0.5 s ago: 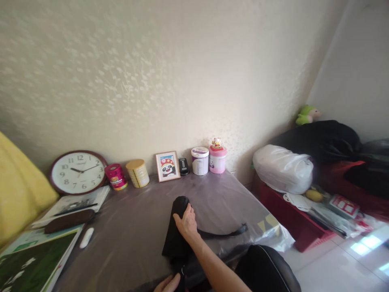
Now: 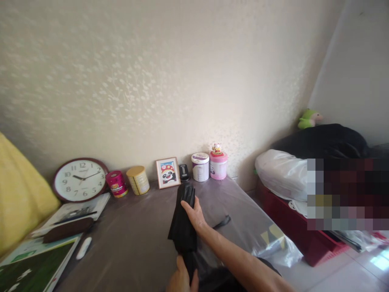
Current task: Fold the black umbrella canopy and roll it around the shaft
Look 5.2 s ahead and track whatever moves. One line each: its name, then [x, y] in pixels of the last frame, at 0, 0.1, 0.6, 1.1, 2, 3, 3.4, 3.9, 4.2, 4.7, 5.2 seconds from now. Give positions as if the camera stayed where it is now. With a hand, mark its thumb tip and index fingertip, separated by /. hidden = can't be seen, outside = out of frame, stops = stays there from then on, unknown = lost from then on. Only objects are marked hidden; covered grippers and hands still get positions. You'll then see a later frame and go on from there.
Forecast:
black folding umbrella: [184, 225] [188, 222] [201, 220] [196, 213] [196, 219] [190, 228] [190, 228] [189, 228] [187, 229] [186, 238] [185, 237]
left hand: [191, 270]/[182, 258] [194, 264]/[185, 252] [213, 252]/[219, 253] [206, 246]/[192, 231] [206, 254]/[199, 234] [198, 256]/[191, 237] [195, 256]/[183, 228] [191, 262]/[178, 228] [190, 235]/[186, 232] [184, 258]/[177, 228] [184, 257]/[182, 230]
right hand: [184, 202]/[190, 195] [189, 198]/[195, 192] [203, 194]/[201, 194] [197, 197]/[199, 196] [195, 197]/[193, 201] [190, 201]/[190, 204] [188, 203]/[191, 204] [185, 210]/[190, 208] [187, 206]/[187, 207] [187, 220]/[184, 220] [190, 232]/[188, 232]

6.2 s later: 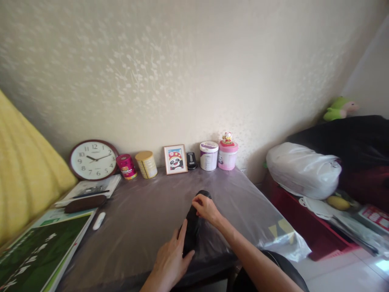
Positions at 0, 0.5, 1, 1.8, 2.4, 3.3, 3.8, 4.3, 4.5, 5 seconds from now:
black folding umbrella: [193, 226] [191, 227] [191, 227] [195, 222] [186, 217] [195, 214] [187, 203] [185, 207] [186, 210] [198, 219]
left hand: [188, 248]/[186, 221] [182, 254]/[182, 224] [181, 255]/[184, 225] [181, 253]/[183, 224] [161, 244]/[170, 217] [171, 228]/[173, 209] [172, 234]/[165, 240] [182, 235]/[180, 236] [181, 238]/[182, 233] [179, 250]/[182, 224]
right hand: [194, 204]/[191, 204] [194, 214]/[186, 211] [194, 215]/[187, 212] [217, 208]/[210, 206] [221, 203]/[218, 204] [229, 197]/[224, 196] unknown

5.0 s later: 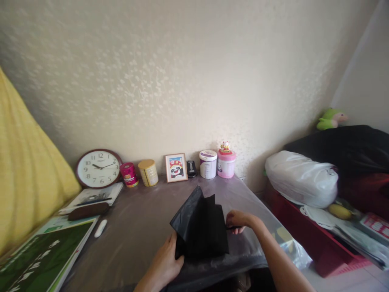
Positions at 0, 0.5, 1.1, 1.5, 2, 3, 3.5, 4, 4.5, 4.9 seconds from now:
black folding umbrella: [196, 226] [198, 229] [196, 231] [197, 233] [200, 234] [201, 232] [198, 232] [197, 232] stops
left hand: [178, 258]/[181, 231] [179, 263]/[180, 230] [178, 276]/[187, 241] [185, 266]/[186, 241] [184, 272]/[192, 233] [185, 269]/[187, 231] [186, 270]/[187, 231] [185, 269]/[187, 234] [183, 258]/[178, 234] [185, 271]/[189, 236]
right hand: [230, 225]/[229, 228] [207, 204]/[199, 196] [189, 199]/[187, 200] [188, 207]/[187, 209] [191, 205]/[189, 209] [225, 208]/[228, 206] [212, 218]/[211, 216] [188, 212]/[190, 211] [184, 214]/[182, 218] [182, 225]/[176, 226]

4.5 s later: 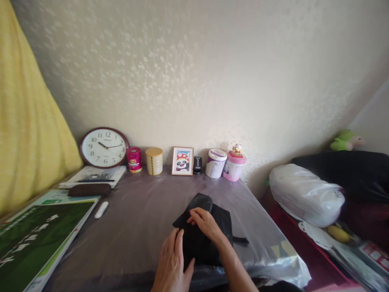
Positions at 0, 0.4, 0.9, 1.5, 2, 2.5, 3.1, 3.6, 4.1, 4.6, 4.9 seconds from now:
left hand: [186, 256]/[184, 231] [186, 269]/[193, 234] [185, 270]/[192, 232] [187, 268]/[191, 230] [187, 267]/[191, 230] [186, 268]/[190, 231] [187, 263]/[187, 236] [194, 254]/[197, 229] [190, 259]/[196, 229] [192, 261]/[193, 226] [193, 260]/[192, 225]
right hand: [192, 212]/[188, 214] [190, 223]/[182, 223] [195, 206]/[190, 209] [227, 205]/[226, 203] [227, 213]/[226, 215] [208, 200]/[207, 200] [193, 205]/[193, 201] [188, 214]/[182, 216] [190, 214]/[186, 215] [201, 194]/[198, 193] [201, 203]/[198, 200]

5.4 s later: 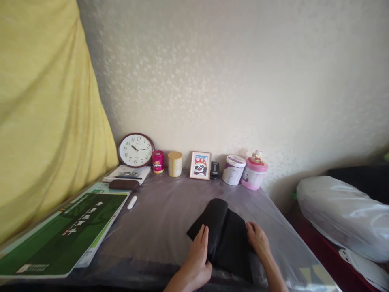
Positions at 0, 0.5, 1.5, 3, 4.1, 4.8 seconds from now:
right hand: [247, 223]/[245, 225] [239, 218]/[237, 225] [213, 203]/[214, 201] [211, 205]/[207, 205] [237, 205]/[232, 204] [239, 219]/[237, 225]

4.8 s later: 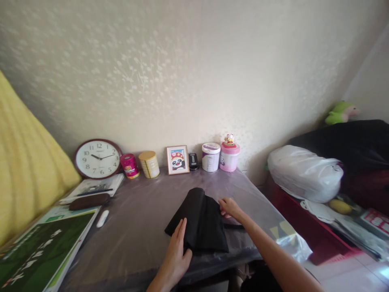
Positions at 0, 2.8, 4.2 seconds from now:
black folding umbrella: [196, 221] [201, 217] [204, 224]
left hand: [185, 251]/[186, 219] [194, 246]/[188, 219] [192, 252]/[188, 224]
right hand: [219, 201]/[218, 207] [209, 225]/[204, 218] [197, 194]/[197, 195]

